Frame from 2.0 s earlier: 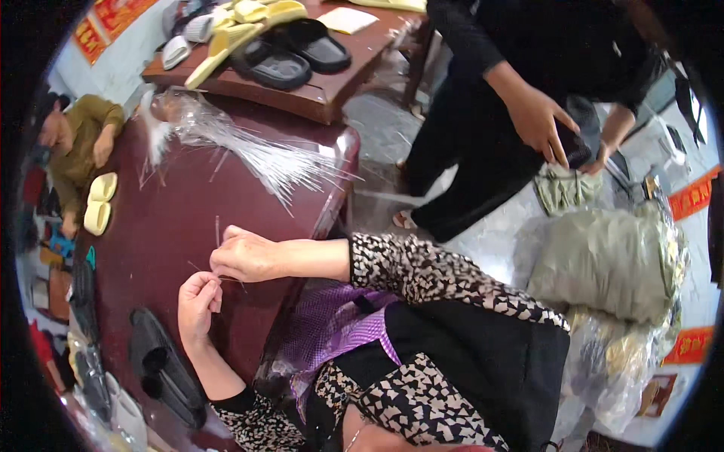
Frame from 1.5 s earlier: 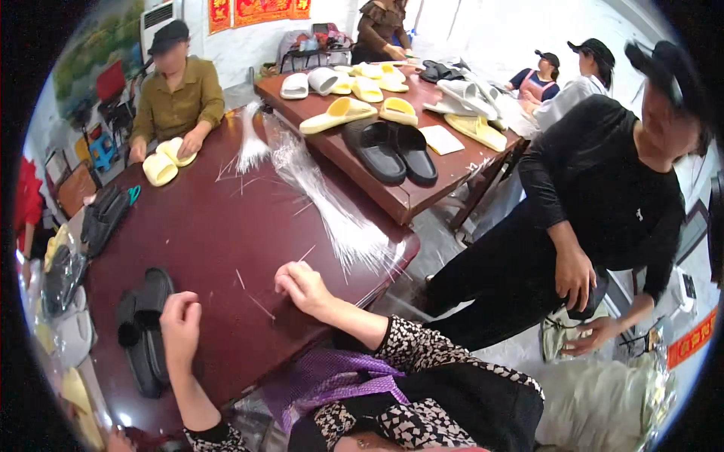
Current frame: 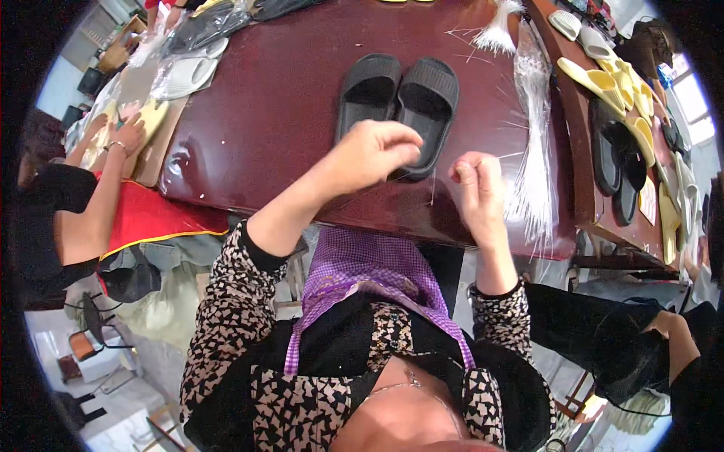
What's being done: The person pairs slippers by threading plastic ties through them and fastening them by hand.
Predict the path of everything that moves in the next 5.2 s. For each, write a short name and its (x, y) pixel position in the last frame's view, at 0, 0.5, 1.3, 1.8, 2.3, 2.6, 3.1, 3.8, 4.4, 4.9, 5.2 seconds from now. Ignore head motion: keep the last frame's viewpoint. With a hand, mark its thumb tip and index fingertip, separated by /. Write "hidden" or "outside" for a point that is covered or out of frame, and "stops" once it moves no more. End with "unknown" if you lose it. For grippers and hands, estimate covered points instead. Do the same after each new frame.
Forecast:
black slipper: (365, 99) (365, 99) (365, 99) (365, 99) (365, 99) (365, 99) (365, 99) (363, 98) (359, 96) (362, 171) (364, 172)
black slipper: (425, 113) (425, 113) (425, 113) (425, 113) (425, 113) (425, 113) (425, 113) (425, 113) (425, 113) (430, 174) (429, 173)
thin plastic tie: (450, 172) (524, 130) (432, 165) (421, 123) (433, 134) (424, 117) (435, 104) (408, 65) (388, 46) (382, 76) (384, 83)
left hand: (413, 148)/(416, 142) (400, 150)/(401, 145) (398, 188)/(394, 184) (418, 134)/(409, 131) (416, 178)/(408, 174) (414, 150)/(405, 146) (413, 117)/(404, 116) (411, 119)/(406, 116) (415, 116)/(414, 102) (388, 76)/(396, 78) (381, 72)/(390, 74)
right hand: (461, 165)/(460, 168) (535, 124)/(531, 130) (420, 160)/(424, 159) (430, 117)/(431, 112) (447, 137)/(442, 138) (442, 110)/(440, 110) (478, 79)/(482, 84) (415, 42)/(418, 49) (392, 47)/(392, 52) (388, 94)/(388, 100) (390, 97)/(389, 102)

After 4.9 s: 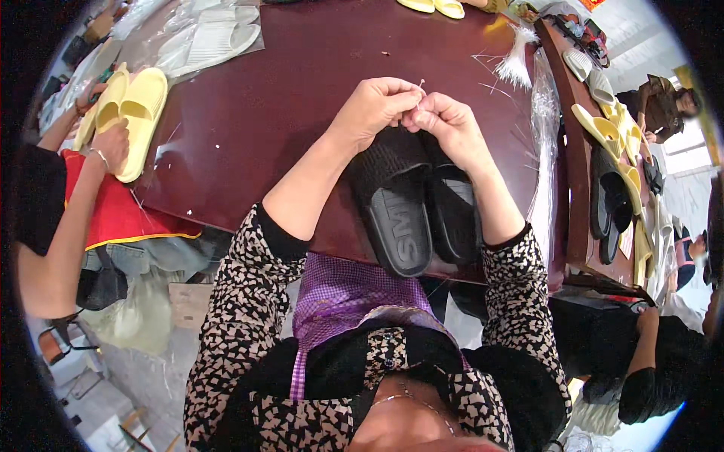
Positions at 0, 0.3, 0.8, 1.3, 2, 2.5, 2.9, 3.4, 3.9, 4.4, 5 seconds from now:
black slipper: (393, 198) (398, 200) (399, 200) (398, 201) (399, 201) (398, 202) (398, 202) (397, 201) (401, 190) (389, 181) (442, 167)
black slipper: (455, 203) (456, 204) (457, 203) (454, 205) (455, 206) (455, 206) (455, 206) (454, 203) (460, 195) (453, 156) (496, 143)
thin plastic tie: (420, 95) (424, 105) (432, 97) (428, 99) (427, 101) (427, 102) (425, 105) (427, 93) (410, 110) (410, 110) (464, 96)
left hand: (420, 94)/(426, 96) (416, 89)/(424, 92) (415, 87)/(420, 86) (424, 93)/(427, 93) (424, 94)/(428, 96) (420, 96)/(425, 100) (417, 103)/(422, 106) (413, 92)/(419, 90) (378, 66)/(375, 56) (368, 64)/(363, 55) (355, 64)/(352, 53)
right hand: (417, 112)/(415, 118) (420, 117)/(418, 121) (429, 106)/(422, 111) (425, 109)/(422, 117) (428, 108)/(424, 117) (431, 106)/(425, 114) (427, 111)/(423, 119) (430, 102)/(422, 103) (458, 116)/(454, 102) (411, 179)/(409, 162) (464, 158)/(467, 154)

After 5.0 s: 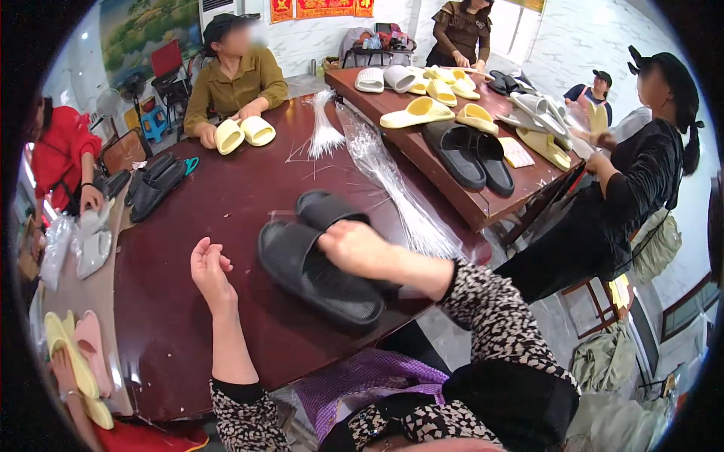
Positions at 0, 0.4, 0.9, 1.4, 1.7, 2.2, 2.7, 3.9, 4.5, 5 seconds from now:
black slipper: (317, 273) (434, 172) (475, 155) (473, 155) (471, 155) stops
black slipper: (339, 220) (474, 143) (498, 129) (497, 125) (497, 132) (495, 147) stops
thin plastic tie: hidden hidden hidden hidden hidden hidden (471, 268) (488, 228) (448, 284) (336, 254)
left hand: (215, 245)/(209, 238) (215, 247)/(210, 240) (235, 250)/(229, 232) (370, 419)/(381, 254) (372, 416)/(387, 284) (319, 367)/(308, 254) (423, 391)/(440, 345) (477, 306)/(478, 298) (432, 275)/(435, 267) (357, 264)/(365, 259)
right hand: (332, 250)/(333, 245) (452, 155)/(454, 157) (494, 140)/(495, 140) (494, 145)/(491, 138) (495, 153)/(491, 145) (440, 216)/(439, 209) (481, 269)/(486, 267) (513, 246)/(514, 245) (460, 274)/(464, 260) (412, 220)/(403, 202)

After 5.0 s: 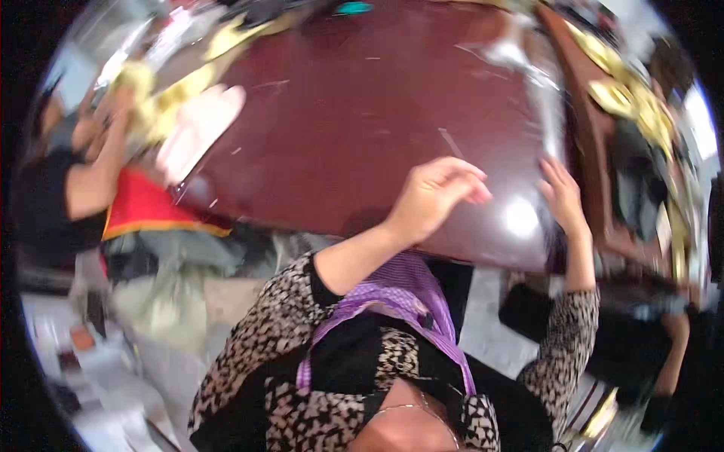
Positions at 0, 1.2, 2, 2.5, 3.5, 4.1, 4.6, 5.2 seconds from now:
yellow slipper: (145, 82) (145, 82) (278, 96) (303, 89) (399, 118) (399, 118) (416, 127) (499, 131)
yellow slipper: (170, 96) (170, 96) (170, 96) (352, 110) (457, 127) (457, 127) (470, 133) (554, 121)
thin plastic tie: (458, 153) (462, 109) (471, 115) (477, 109) (423, 136) (401, 126) (347, 140) (354, 91)
left hand: (471, 177)/(482, 178) (285, 153)/(287, 142) (260, 145)/(251, 134) (332, 96)/(322, 101) (438, 130)/(442, 129) (411, 143)/(416, 144) (367, 172)/(377, 169) (360, 101)/(368, 100)
right hand: (541, 183)/(544, 160) (470, 135)/(455, 143) (475, 128)/(459, 133) (480, 124)/(464, 127) (448, 148)/(439, 146) (462, 135)/(450, 134) (446, 112)/(442, 99) (523, 127)/(529, 127)

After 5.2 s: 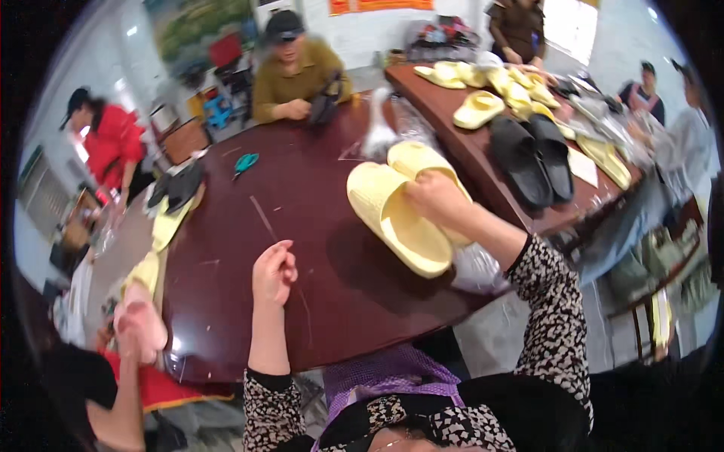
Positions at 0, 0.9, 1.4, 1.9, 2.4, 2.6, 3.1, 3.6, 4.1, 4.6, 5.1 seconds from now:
yellow slipper: (396, 217) (490, 118) (474, 118) stops
yellow slipper: (432, 181) (524, 108) (510, 106) stops
pink slipper: (128, 322) (128, 322) (128, 322) (128, 322) (128, 322) (128, 322) (219, 268) (256, 258) (312, 262) stops
pink slipper: (147, 322) (147, 322) (147, 322) (147, 322) (147, 322) (147, 322) (266, 259) (300, 253) (357, 250) stops
thin plastic tie: (277, 243) (291, 259) (289, 262) (312, 258) (340, 253) (353, 245) (359, 215) (356, 221) (377, 216) (389, 239) (401, 283)
left hand: (285, 249)/(291, 245) (291, 259)/(298, 256) (290, 260)/(297, 257) (301, 252)/(309, 250) (350, 275)/(359, 278) (339, 269)/(346, 266) (252, 275)/(245, 273) (276, 244)/(269, 248) (358, 252)/(360, 248) (365, 287)/(368, 283) (366, 308)/(364, 305)
right hand: (415, 199)/(420, 196) (505, 128)/(505, 116) (506, 160)/(502, 134) (470, 142)/(467, 128) (341, 252)/(334, 258) (358, 224)/(349, 232) (360, 223)/(347, 224) (352, 226)/(348, 231) (369, 199)/(363, 202) (398, 183)/(391, 186) (391, 244)/(393, 245)

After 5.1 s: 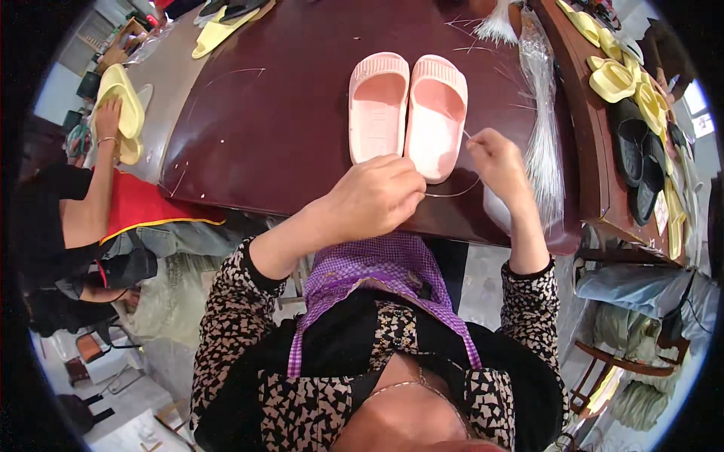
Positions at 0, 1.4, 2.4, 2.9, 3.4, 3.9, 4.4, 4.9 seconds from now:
pink slipper: (378, 110) (373, 115) (377, 147) (370, 167) stops
pink slipper: (436, 118) (436, 118) (435, 155) (429, 161) (425, 164) (426, 165) (429, 165) (433, 167)
thin plastic tie: (466, 186) (432, 76) (383, 62) (379, 67) (374, 66) (372, 69) (375, 71) (378, 72)
left hand: (416, 195)/(415, 189) (406, 122)/(405, 119) (366, 66)/(370, 52) (372, 74)/(376, 74) (364, 69)/(368, 67) (363, 69)/(368, 67) (368, 72)/(370, 69) (370, 75)/(373, 74)
right hand: (474, 138)/(474, 140) (459, 66)/(469, 71) (391, 54)/(391, 61) (393, 60)/(388, 65) (385, 72)/(382, 72) (380, 76)/(379, 74) (383, 77)/(383, 76) (386, 77)/(387, 75)

